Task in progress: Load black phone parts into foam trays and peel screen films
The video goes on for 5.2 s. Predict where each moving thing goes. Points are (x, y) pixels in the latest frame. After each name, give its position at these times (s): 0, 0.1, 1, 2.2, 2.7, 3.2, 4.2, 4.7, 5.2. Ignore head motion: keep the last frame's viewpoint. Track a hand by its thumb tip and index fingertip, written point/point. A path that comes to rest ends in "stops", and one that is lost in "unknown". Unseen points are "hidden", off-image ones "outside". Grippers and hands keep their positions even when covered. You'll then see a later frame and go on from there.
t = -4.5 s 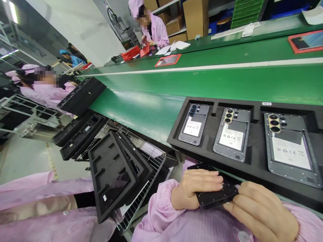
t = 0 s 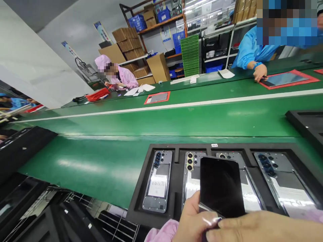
dark phone with blue lenses and red sticker: (222, 198) (215, 198) (220, 208) outside outside outside outside outside hidden
left hand: (219, 212)/(216, 199) (206, 191)/(210, 192) (212, 228)/(213, 194) outside/(197, 226) unknown

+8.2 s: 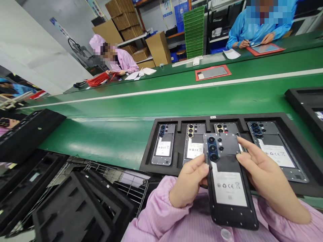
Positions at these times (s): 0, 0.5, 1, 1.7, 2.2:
dark phone with blue lenses and red sticker: (227, 180) (227, 169) (225, 169) (226, 169) (228, 172)
left hand: (215, 167)/(220, 157) (215, 156)/(218, 148) (215, 155)/(218, 147) (216, 157)/(217, 149) (216, 158)/(218, 151)
right hand: (235, 152)/(229, 139) (235, 145)/(228, 135) (234, 146)/(226, 136) (234, 147)/(227, 136) (236, 148)/(227, 137)

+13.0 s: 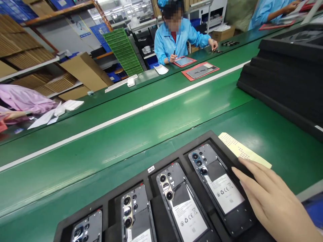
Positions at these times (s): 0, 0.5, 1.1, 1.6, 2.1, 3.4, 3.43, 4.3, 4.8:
dark phone with blue lenses: (87, 232) outside outside outside hidden hidden hidden hidden outside
dark phone with gold lenses: (137, 225) (137, 225) (160, 239) (154, 237) hidden outside outside outside (175, 220)
dark phone with gold lenses: (183, 208) (183, 208) (184, 223) (187, 208) (174, 203) outside outside outside (185, 209)
dark phone with blue lenses: (221, 188) (221, 187) (194, 222) (183, 223) (170, 240) hidden hidden outside (188, 234)
right hand: (251, 185)/(235, 172) (214, 166)/(214, 156) (187, 198)/(200, 201) (171, 202)/(171, 200) (150, 233)/(162, 166) unknown

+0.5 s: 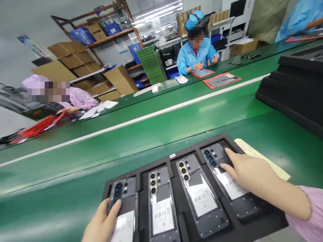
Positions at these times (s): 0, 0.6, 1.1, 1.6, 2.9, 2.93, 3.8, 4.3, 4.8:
dark phone with blue lenses: (123, 214) (143, 234) (153, 224) hidden hidden hidden outside (191, 212) (187, 202)
dark phone with gold lenses: (163, 207) (175, 210) (171, 206) hidden outside outside (205, 219) (189, 197) (188, 197)
dark phone with gold lenses: (200, 195) (195, 202) (199, 192) (190, 178) outside outside (210, 241) (197, 190) (198, 195)
dark phone with blue lenses: (231, 180) (206, 194) (197, 195) (191, 187) outside outside outside (201, 198) (199, 197)
left hand: (120, 200)/(116, 202) (153, 202)/(148, 202) (159, 188)/(159, 191) unknown
right hand: (226, 161)/(226, 153) (201, 175)/(211, 179) (189, 177)/(188, 178) (182, 172)/(187, 145) unknown

